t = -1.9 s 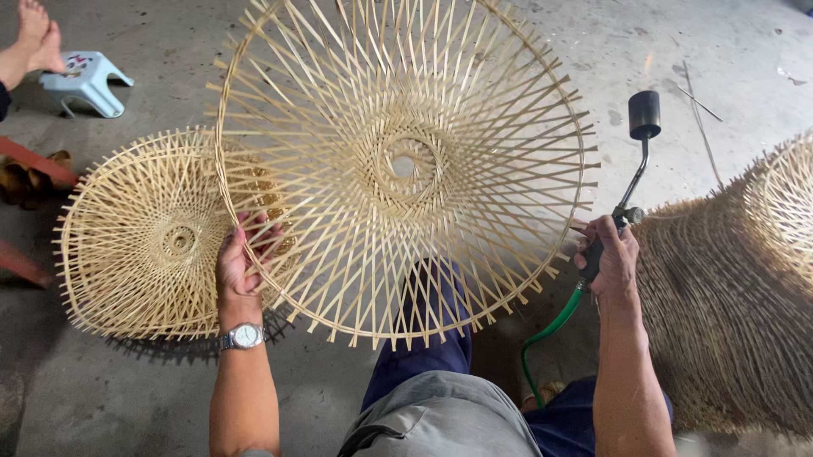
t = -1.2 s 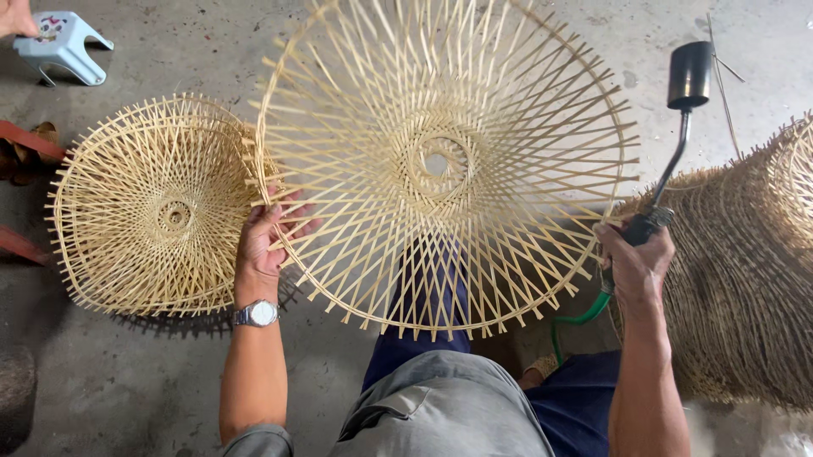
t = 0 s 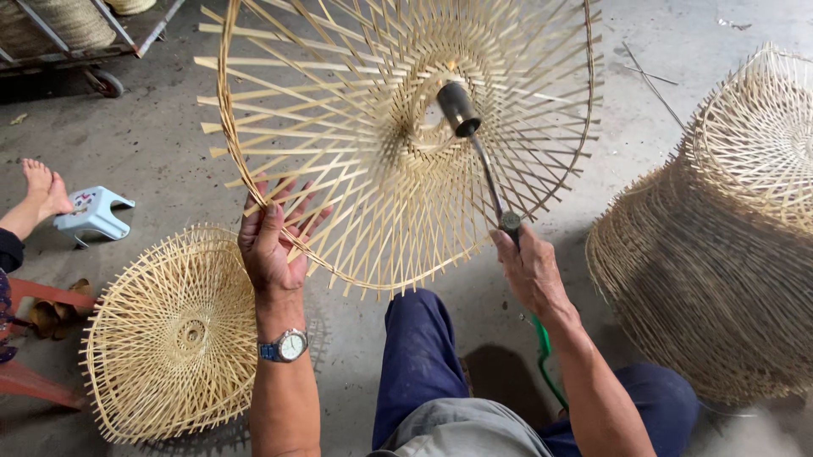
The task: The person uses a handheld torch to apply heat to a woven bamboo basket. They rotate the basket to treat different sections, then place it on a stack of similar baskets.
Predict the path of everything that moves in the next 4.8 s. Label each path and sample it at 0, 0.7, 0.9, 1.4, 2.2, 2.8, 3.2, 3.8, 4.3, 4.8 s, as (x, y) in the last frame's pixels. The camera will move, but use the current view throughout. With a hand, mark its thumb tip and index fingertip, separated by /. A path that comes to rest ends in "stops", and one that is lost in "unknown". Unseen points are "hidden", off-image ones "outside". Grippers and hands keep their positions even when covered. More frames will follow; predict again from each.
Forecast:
gas torch with green hose: (489, 175) (490, 171) (489, 170) (478, 190) (559, 163) (598, 156) (613, 116) (503, 140) (459, 210) (406, 157)
woven bamboo basket: (419, 112) (420, 124) (423, 125) (424, 117) (430, 112) (425, 129) (425, 127) (443, 135) (442, 118) (458, 108)
left hand: (274, 205)/(265, 177) (271, 223)/(263, 195) (271, 227)/(264, 199) (273, 219)/(264, 192) (267, 215)/(262, 187) (268, 227)/(264, 200) (271, 230)/(267, 205) (290, 228)/(285, 202) (286, 212)/(280, 186) (313, 204)/(307, 177)
right hand: (497, 231)/(505, 245) (508, 224)/(512, 244) (507, 221)/(515, 246) (510, 243)/(511, 261) (552, 219)/(551, 244) (601, 201)/(597, 223) (603, 179)/(599, 207) (538, 208)/(542, 225) (497, 267)/(504, 277) (445, 235)/(464, 238)

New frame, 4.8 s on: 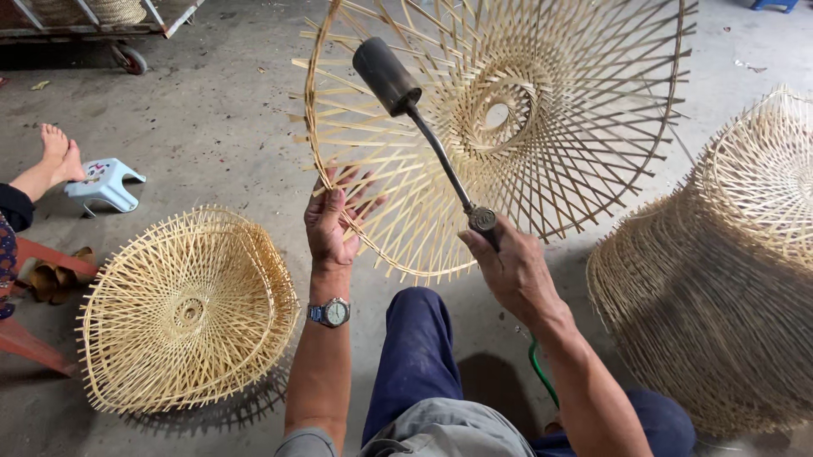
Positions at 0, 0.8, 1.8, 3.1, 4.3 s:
gas torch with green hose: (440, 155) (524, 259) (559, 209) (582, 165) (526, 137)
woven bamboo basket: (493, 114) (454, 84) (424, 101) (426, 116) (444, 121)
left hand: (338, 191)/(334, 165) (290, 174)/(283, 147) (268, 205)/(260, 177) (270, 222)/(264, 194) (293, 215)/(288, 190)
right hand: (470, 236)/(485, 241) (540, 308)/(538, 321) (558, 254)/(559, 278) (582, 214)/(581, 241) (558, 204)/(553, 216)

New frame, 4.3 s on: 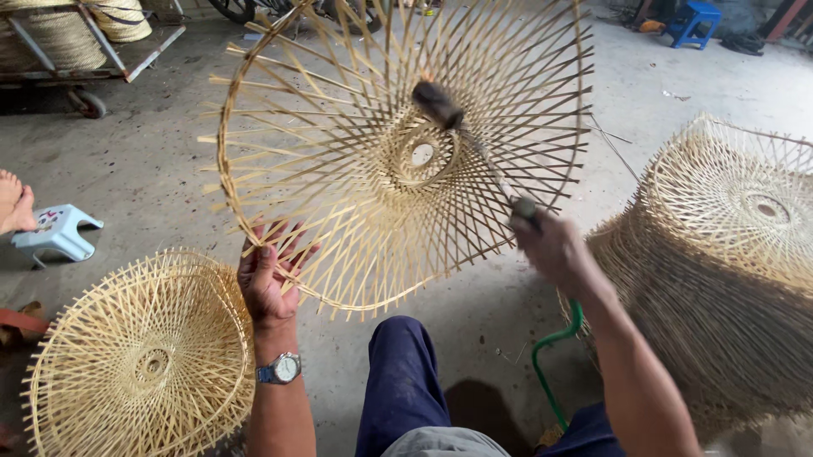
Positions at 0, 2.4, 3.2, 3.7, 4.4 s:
gas torch with green hose: (485, 161) (492, 198) (706, 270) (794, 294) (807, 311)
woven bamboo basket: (413, 150) (215, 325) stops
woven bamboo basket: (747, 203) (747, 203) (747, 203) (747, 203) (758, 181)
left hand: (266, 247)/(261, 223) (362, 434)/(364, 444) (386, 291)/(384, 281) (681, 236)/(687, 227) (695, 239)/(698, 241)
right hand: (520, 221)/(517, 232) (495, 265)/(496, 281) (659, 307)/(647, 316) (719, 324)/(713, 319) (726, 335)/(728, 328)

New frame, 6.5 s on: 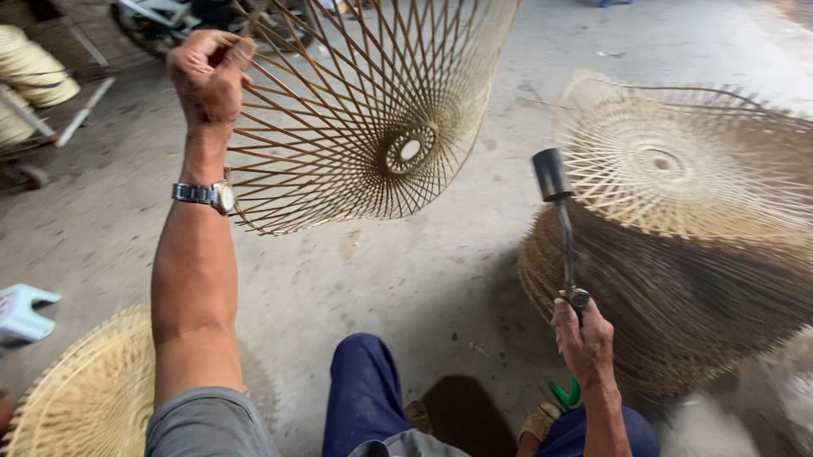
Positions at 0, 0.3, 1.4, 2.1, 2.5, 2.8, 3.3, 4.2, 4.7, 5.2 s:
gas torch with green hose: (567, 244) (438, 249) (452, 207) (481, 169) (494, 153) (507, 131) (514, 118) (462, 159) (477, 130) (468, 146)
woven bamboo basket: (381, 121) (338, 145) (324, 138) (312, 142) (312, 143) (312, 146) (312, 150) (326, 162) (339, 168) (350, 171)
left hand: (248, 37)/(244, 43) (190, 61)/(189, 66) (150, 62)/(150, 68) (128, 74)/(125, 79) (133, 73)/(130, 78) (135, 75)/(132, 81) (145, 79)/(143, 84) (189, 89)/(185, 94) (219, 94)/(216, 101) (249, 101)/(245, 107)
right hand: (561, 304)/(558, 302) (466, 295)/(473, 298) (471, 260)/(474, 278) (497, 218)/(500, 239) (520, 210)/(519, 228) (527, 190)/(531, 211) (526, 181)/(525, 202) (494, 213)/(500, 238) (502, 190)/(507, 217) (493, 201)/(504, 228)

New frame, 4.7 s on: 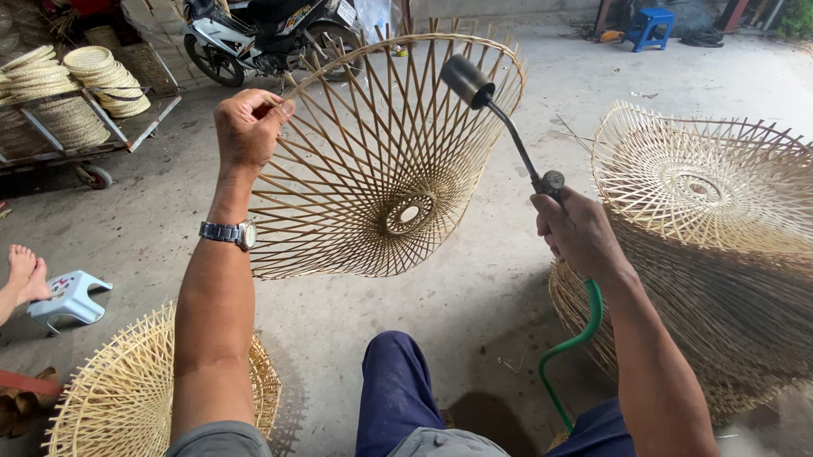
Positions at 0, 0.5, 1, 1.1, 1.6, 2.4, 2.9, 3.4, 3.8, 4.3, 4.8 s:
gas torch with green hose: (518, 142) (508, 157) (482, 178) (477, 199) (472, 165) (474, 179) (491, 170) (549, 197) (600, 99) (555, 65) (528, 57)
woven bamboo basket: (387, 171) (397, 175) (406, 175) (412, 174) (424, 187) (414, 191) (393, 201) (371, 205) (379, 208) (392, 226) (390, 231)
left hand: (290, 101)/(286, 107) (314, 109)/(309, 114) (329, 109)/(323, 112) (330, 106)/(325, 110) (359, 123)/(352, 124) (356, 133)/(348, 133) (335, 144)/(329, 145) (280, 158)/(275, 156) (248, 180)/(245, 179) (249, 208)/(246, 205) (252, 219)/(247, 210)
right hand: (540, 198)/(542, 224) (530, 209)/(539, 235) (512, 232)/(525, 258) (509, 242)/(524, 264) (499, 215)/(511, 237) (503, 230)/(516, 250) (518, 222)/(523, 244) (564, 249)/(562, 269) (564, 180)/(582, 165) (532, 146)/(546, 128) (517, 144)/(532, 122)

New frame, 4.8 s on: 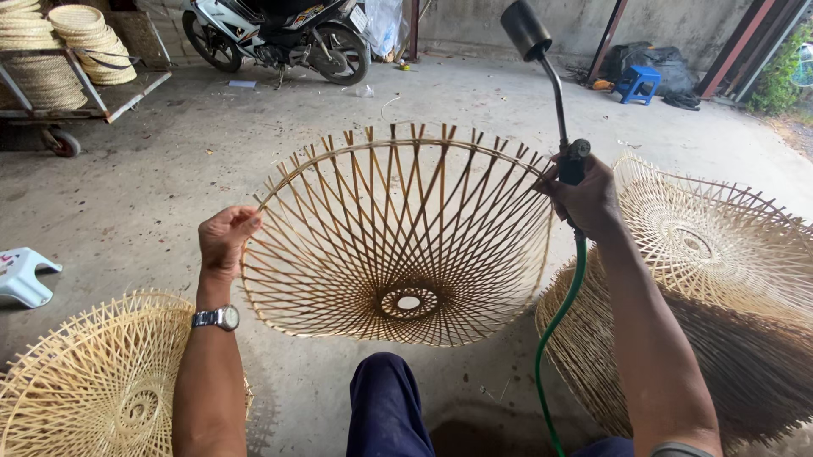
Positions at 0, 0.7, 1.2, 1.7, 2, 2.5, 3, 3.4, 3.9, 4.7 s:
gas torch with green hose: (559, 102) (507, 123) (522, 130) (496, 207) (495, 211) (500, 247) (508, 248) (467, 276) (448, 276) (485, 281)
woven bamboo basket: (400, 250) (507, 264) (458, 252) (387, 218) (376, 229) (375, 231) (385, 216) (401, 217) (407, 218) (418, 224)
left hand: (258, 219)/(254, 210) (447, 214)/(446, 181) (444, 169)/(436, 171) (391, 125)/(381, 126) (378, 131)/(364, 130) (359, 122)/(341, 127) (348, 110)/(328, 122) (348, 115)/(331, 127) (352, 119)/(337, 129) (347, 131)/(337, 144)
right hand: (538, 182)/(553, 163) (514, 203)/(531, 181) (519, 195)/(540, 175) (517, 267)/(514, 283) (516, 268)/(513, 290) (524, 301)/(522, 320) (517, 301)/(516, 321) (486, 332)/(487, 348) (466, 333)/(471, 351) (493, 333)/(495, 355)

